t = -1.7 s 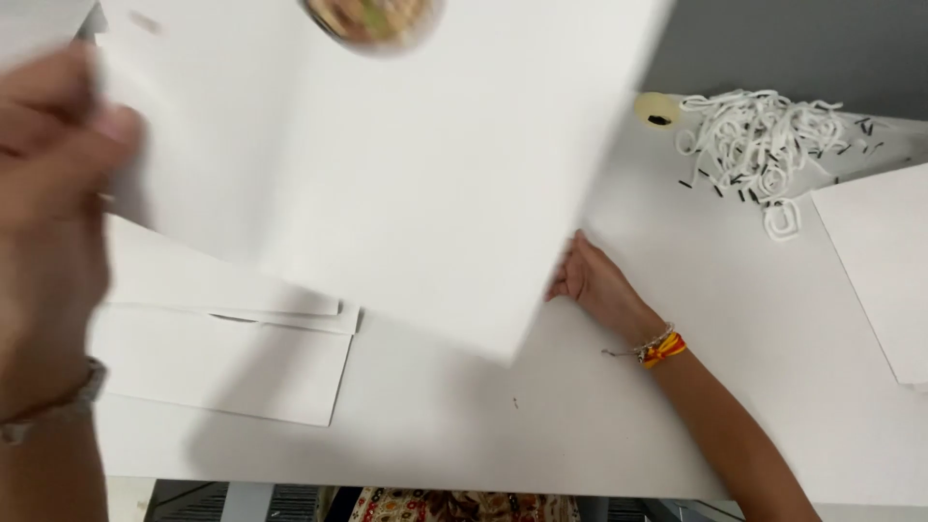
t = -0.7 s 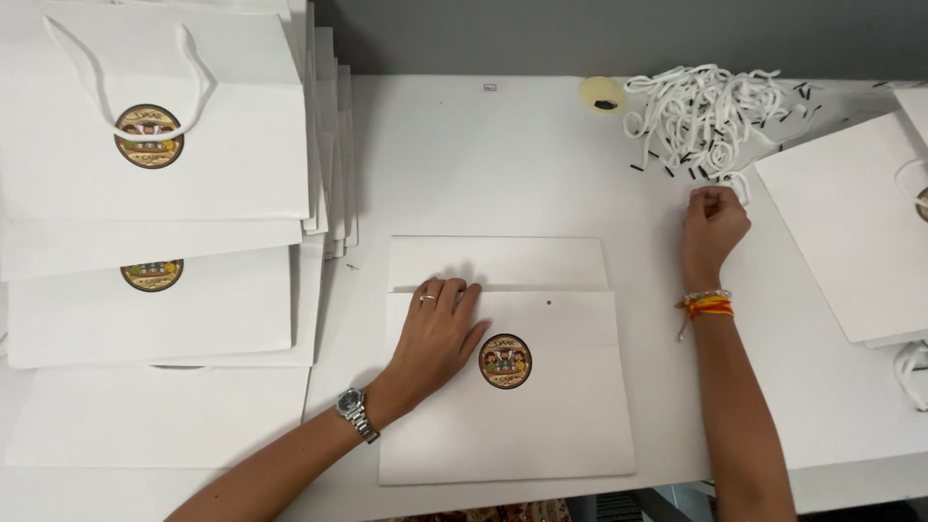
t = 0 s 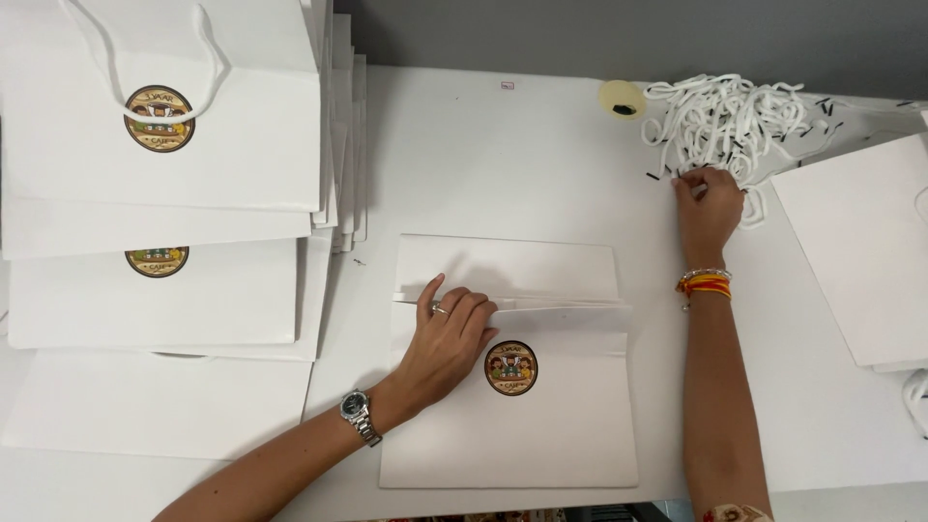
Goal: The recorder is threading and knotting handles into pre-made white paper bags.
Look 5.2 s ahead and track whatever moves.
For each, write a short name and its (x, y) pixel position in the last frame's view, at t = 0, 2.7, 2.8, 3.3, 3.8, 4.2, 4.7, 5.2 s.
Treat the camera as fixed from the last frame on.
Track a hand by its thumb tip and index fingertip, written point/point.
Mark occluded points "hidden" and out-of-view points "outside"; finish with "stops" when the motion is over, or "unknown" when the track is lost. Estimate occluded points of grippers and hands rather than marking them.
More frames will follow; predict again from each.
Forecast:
white paper bag with round logo: (508, 365) (506, 363) (509, 356) (519, 347) (506, 356) (500, 363) (496, 362) (493, 367)
white cord with black tips: hidden hidden (637, 228) (714, 442) (500, 359) (505, 359) (504, 378) (495, 384)
left hand: (495, 331)/(493, 310) (494, 352)/(495, 345) (493, 357)/(493, 350) (485, 354)/(497, 332) (464, 311)/(461, 289) (462, 323)/(458, 293) (463, 324)/(464, 299) (454, 321)/(463, 298)

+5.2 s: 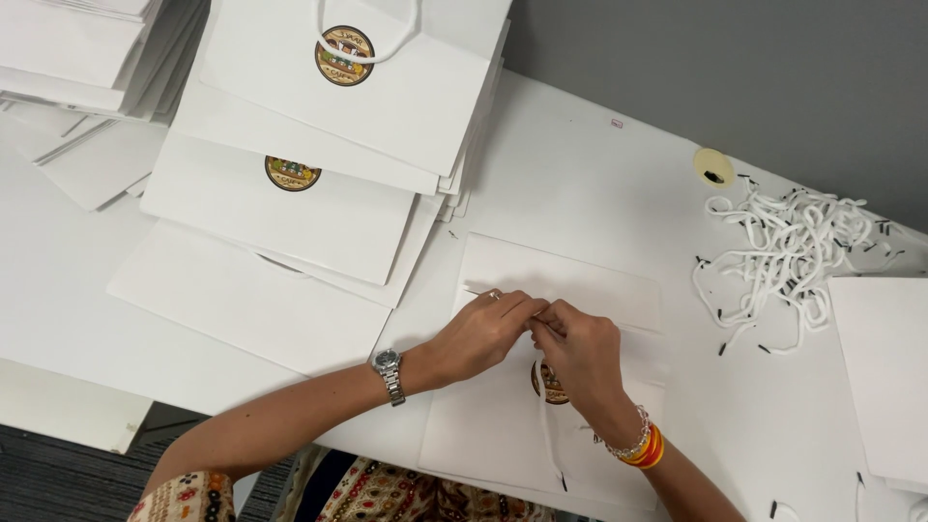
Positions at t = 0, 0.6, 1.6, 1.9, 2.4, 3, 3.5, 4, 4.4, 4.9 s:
white paper bag with round logo: (548, 377) (546, 387) (540, 395) (540, 398) (545, 395) (542, 403) (531, 402) stops
white cord with black tips: (542, 394) (539, 410) (534, 404) (547, 398) (626, 411) (677, 461) (566, 400) (554, 399) (553, 398) (558, 389)
left hand: (523, 323)/(540, 304) (501, 321)/(531, 313) (509, 319)/(515, 318) (506, 321)/(528, 309) (476, 361)/(519, 335) (484, 355)/(518, 332) (579, 331)/(579, 335) (584, 347)/(594, 348) (583, 349)/(592, 347) (574, 339)/(582, 337)
right hand: (534, 321)/(539, 320) (523, 336)/(526, 333) (517, 342)/(523, 329) (522, 347)/(526, 335) (664, 442)/(656, 431) outside (604, 359)/(599, 368) (603, 365)/(607, 361) (593, 355)/(594, 346) (617, 359)/(614, 353)

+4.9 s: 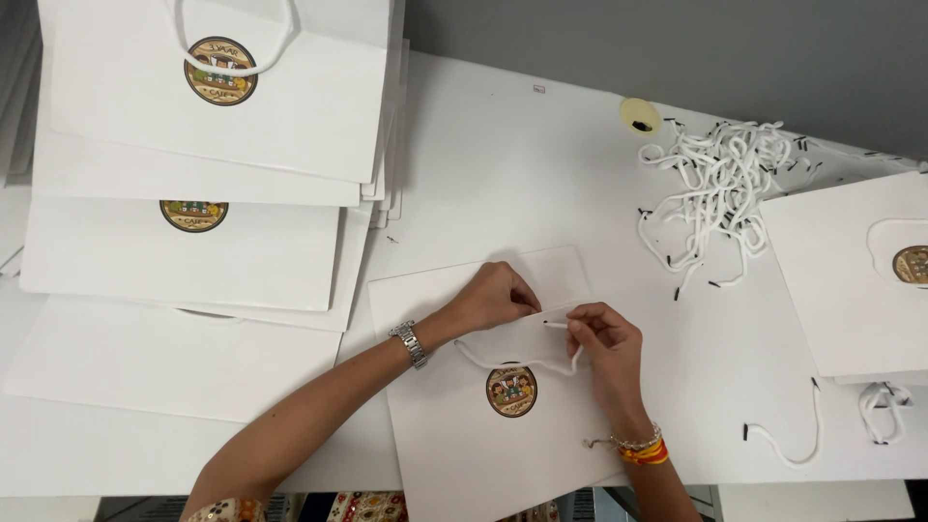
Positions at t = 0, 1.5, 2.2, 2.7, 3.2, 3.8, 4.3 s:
white paper bag with round logo: (499, 386) (509, 393) (512, 338) (512, 344) (512, 339) (502, 334) (515, 336)
white cord with black tips: (522, 364) (504, 351) (507, 304) hidden hidden (522, 364) (499, 358)
left hand: (529, 312)/(535, 309) (537, 349)/(540, 325) (539, 353)/(546, 347) (480, 367)/(531, 330) (481, 364)/(487, 362) (531, 356)/(516, 343) (501, 352)/(515, 331)
right hand: (572, 323)/(568, 317) (618, 429)/(604, 430) (565, 460)/(562, 435) (562, 391)/(568, 361) (577, 371)/(565, 355) (583, 355)/(563, 348) (681, 299)/(684, 294)

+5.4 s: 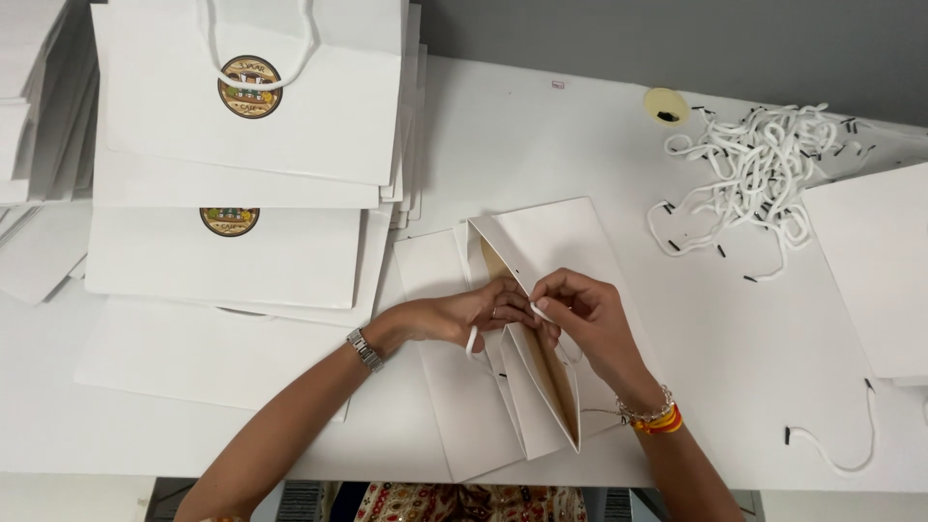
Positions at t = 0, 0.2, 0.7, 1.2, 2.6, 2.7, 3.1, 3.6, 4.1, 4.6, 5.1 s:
white cord with black tips: (471, 339) (453, 354) (429, 379) stops
white cord with black tips: (560, 342) (545, 332) (539, 338) (538, 349) (523, 318) (521, 320) (538, 323) (545, 322) (569, 305) (565, 307) (561, 308)
left hand: (481, 357)/(526, 284) (446, 366)/(518, 294) (493, 332)/(497, 306) (496, 299)/(500, 263) (489, 284)/(495, 256) (490, 286)/(496, 259) (492, 291)/(498, 256) (492, 291)/(501, 263) (487, 287)/(498, 275) (485, 291)/(493, 319) (484, 293)/(496, 318)
right hand: (539, 300)/(533, 305) (515, 324)/(507, 320) (508, 322)/(494, 320) (529, 290)/(520, 286) (516, 267)/(511, 265) (520, 265)/(514, 264) (547, 252)/(548, 261) (518, 272)/(505, 265) (506, 276)/(501, 270) (502, 281)/(500, 266) (503, 277)/(500, 279)

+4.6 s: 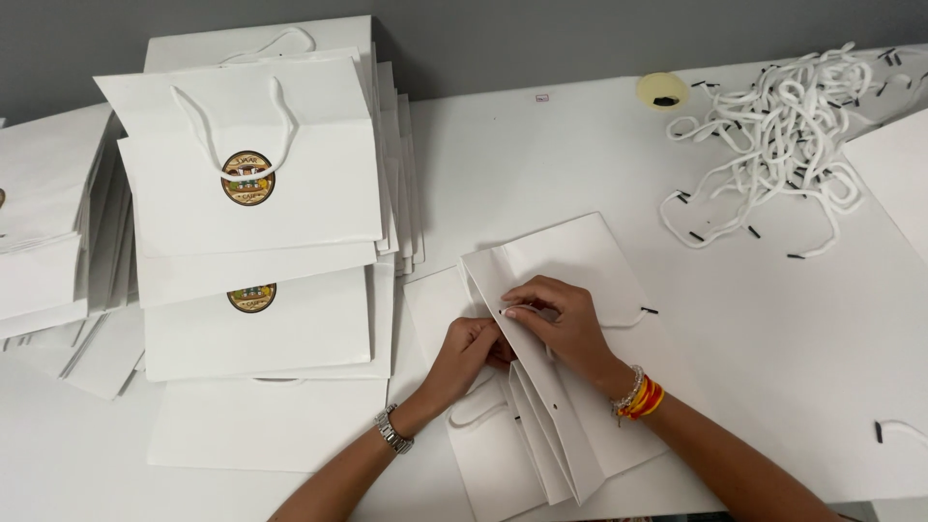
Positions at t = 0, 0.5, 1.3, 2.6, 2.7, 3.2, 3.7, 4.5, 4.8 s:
white paper bag with round logo: (539, 365) (542, 365) (538, 365) (542, 366) (542, 366) (557, 354) (557, 346) (551, 345) (550, 342)
white cord with black tips: (580, 328) (580, 327) (586, 322) (574, 317) (571, 316) (604, 241) (627, 299) (657, 279) (702, 248)
left hand: (500, 321)/(515, 348) (499, 324)/(517, 347) (494, 322)/(507, 310) (508, 319)/(512, 345) (521, 328)/(516, 343) (526, 381)/(527, 329) (513, 388)/(555, 366) (525, 375)/(539, 361) (524, 373)/(540, 361)
right hand: (510, 311)/(505, 296) (511, 307)/(509, 309) (508, 315)/(505, 308) (542, 276)/(539, 274) (542, 278)/(536, 277) (613, 241)/(605, 241) (724, 292)/(702, 306) (741, 267)/(729, 282) (877, 190)/(832, 207)

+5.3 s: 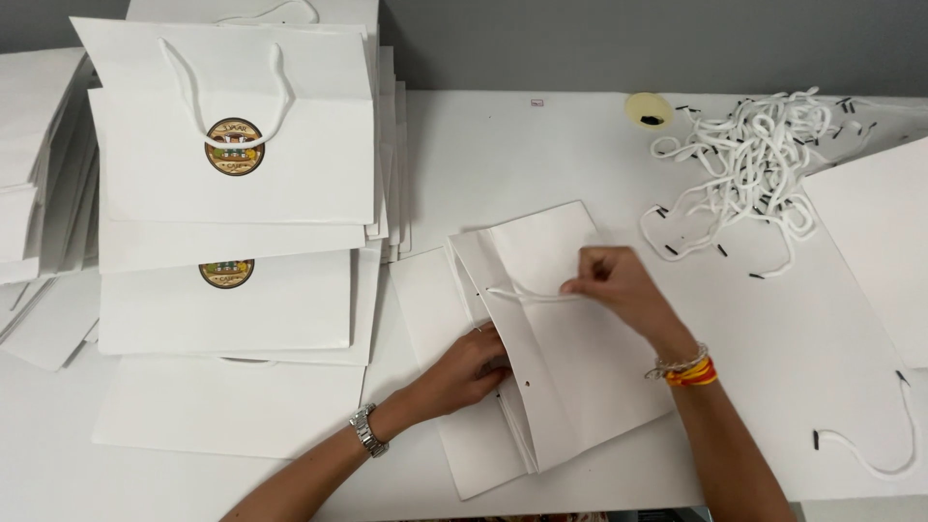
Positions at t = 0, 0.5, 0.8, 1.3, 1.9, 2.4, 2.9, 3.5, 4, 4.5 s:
white paper bag with round logo: (534, 348) (520, 343) (521, 341) (525, 343) (528, 344) (532, 342) (533, 346) (520, 349) (564, 312) (535, 269)
white cord with black tips: hidden hidden hidden hidden hidden hidden (515, 358) (500, 349) (536, 321) (505, 278)
white cord with black tips: (558, 297) (537, 302) (539, 302) (540, 303) (547, 314) (653, 251) (632, 260) (628, 318) (660, 273) (647, 259)
left hand: (508, 373)/(523, 362) (505, 376)/(516, 366) (514, 385)/(525, 362) (519, 394)/(526, 371) (514, 406)/(490, 404) (520, 401)/(497, 400) (522, 396)/(538, 340) (505, 373)/(510, 323) (424, 293)/(368, 247) (457, 302)/(450, 266)
right hand: (570, 275)/(601, 284) (539, 368)/(527, 382) (541, 373)/(537, 388) (540, 383)/(544, 388) (548, 355)/(553, 351) (657, 212)/(657, 216) (618, 232)/(617, 242) (590, 251)/(613, 268) (637, 235)/(616, 230) (643, 212)/(611, 214)

